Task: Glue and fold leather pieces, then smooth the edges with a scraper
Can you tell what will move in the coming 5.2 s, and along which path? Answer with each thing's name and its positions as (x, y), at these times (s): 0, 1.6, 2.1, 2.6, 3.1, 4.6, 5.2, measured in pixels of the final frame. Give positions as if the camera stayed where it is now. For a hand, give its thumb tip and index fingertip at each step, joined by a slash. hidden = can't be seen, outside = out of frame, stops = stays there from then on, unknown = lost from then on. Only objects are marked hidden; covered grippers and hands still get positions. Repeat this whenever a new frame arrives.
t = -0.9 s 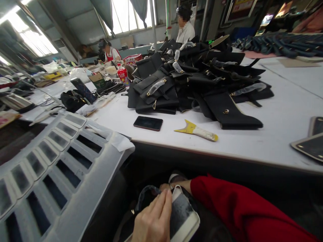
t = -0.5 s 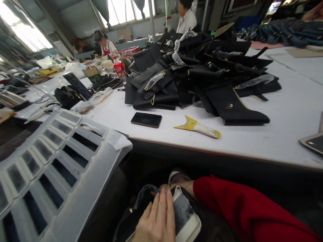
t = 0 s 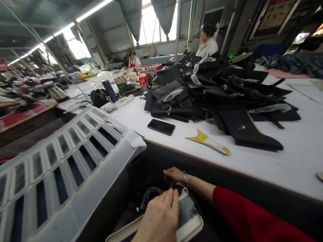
black leather bag with white-edged base panel: (167, 222) (167, 236) outside outside outside outside (153, 235)
left hand: (171, 212)/(178, 192) (150, 203)/(147, 210) outside/(123, 230) (124, 239)/(125, 234) outside/(124, 241) (111, 222)/(121, 214) (134, 223)/(141, 217)
right hand: (160, 172)/(162, 176) (129, 208)/(145, 218) (129, 212)/(145, 222) (124, 224)/(131, 231) (119, 235)/(135, 239) (131, 223)/(128, 217) (156, 213)/(152, 207)

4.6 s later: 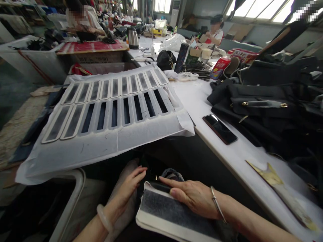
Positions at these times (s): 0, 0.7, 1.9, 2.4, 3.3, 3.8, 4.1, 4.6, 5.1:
black leather bag with white-edged base panel: (177, 215) (186, 216) (197, 216) (200, 211) (187, 221) (181, 214) (182, 210) stops
left hand: (146, 169)/(149, 167) (172, 191)/(174, 190) outside (222, 238)/outside (220, 238)/outside (213, 241)/outside (196, 236)/(199, 239) (177, 228)/(178, 233) (177, 224)/(176, 231)
right hand: (170, 189)/(161, 178) (200, 205)/(188, 192) unknown

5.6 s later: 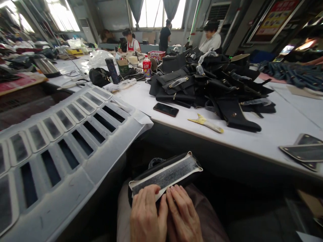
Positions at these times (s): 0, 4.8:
black leather bag with white-edged base panel: (164, 177) (176, 171)
yellow notched scraper: (206, 124) (200, 178)
left hand: (159, 195)/(159, 193) (200, 173)/(210, 172)
right hand: (175, 212)/(167, 196) (194, 172)/(193, 174)

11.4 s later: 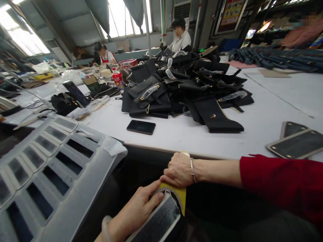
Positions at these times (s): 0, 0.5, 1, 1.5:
black leather bag with white-edged base panel: (154, 224) (153, 231) (150, 241) outside
yellow notched scraper: (178, 188) (180, 193) (182, 203) (192, 223)
left hand: (165, 193)/(169, 187) (165, 196)/(170, 195) (167, 199)/(171, 204) (166, 199)/(171, 200)
right hand: (161, 178)/(172, 177) (162, 180)/(175, 181) (165, 186)/(178, 191) (172, 190)/(189, 206)

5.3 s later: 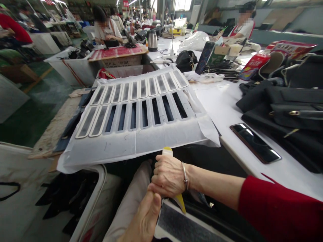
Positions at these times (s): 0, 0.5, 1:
yellow notched scraper: (173, 183) (175, 186) (179, 202)
right hand: (149, 190)/(162, 185) (152, 189)/(165, 187) (162, 192)/(175, 198)

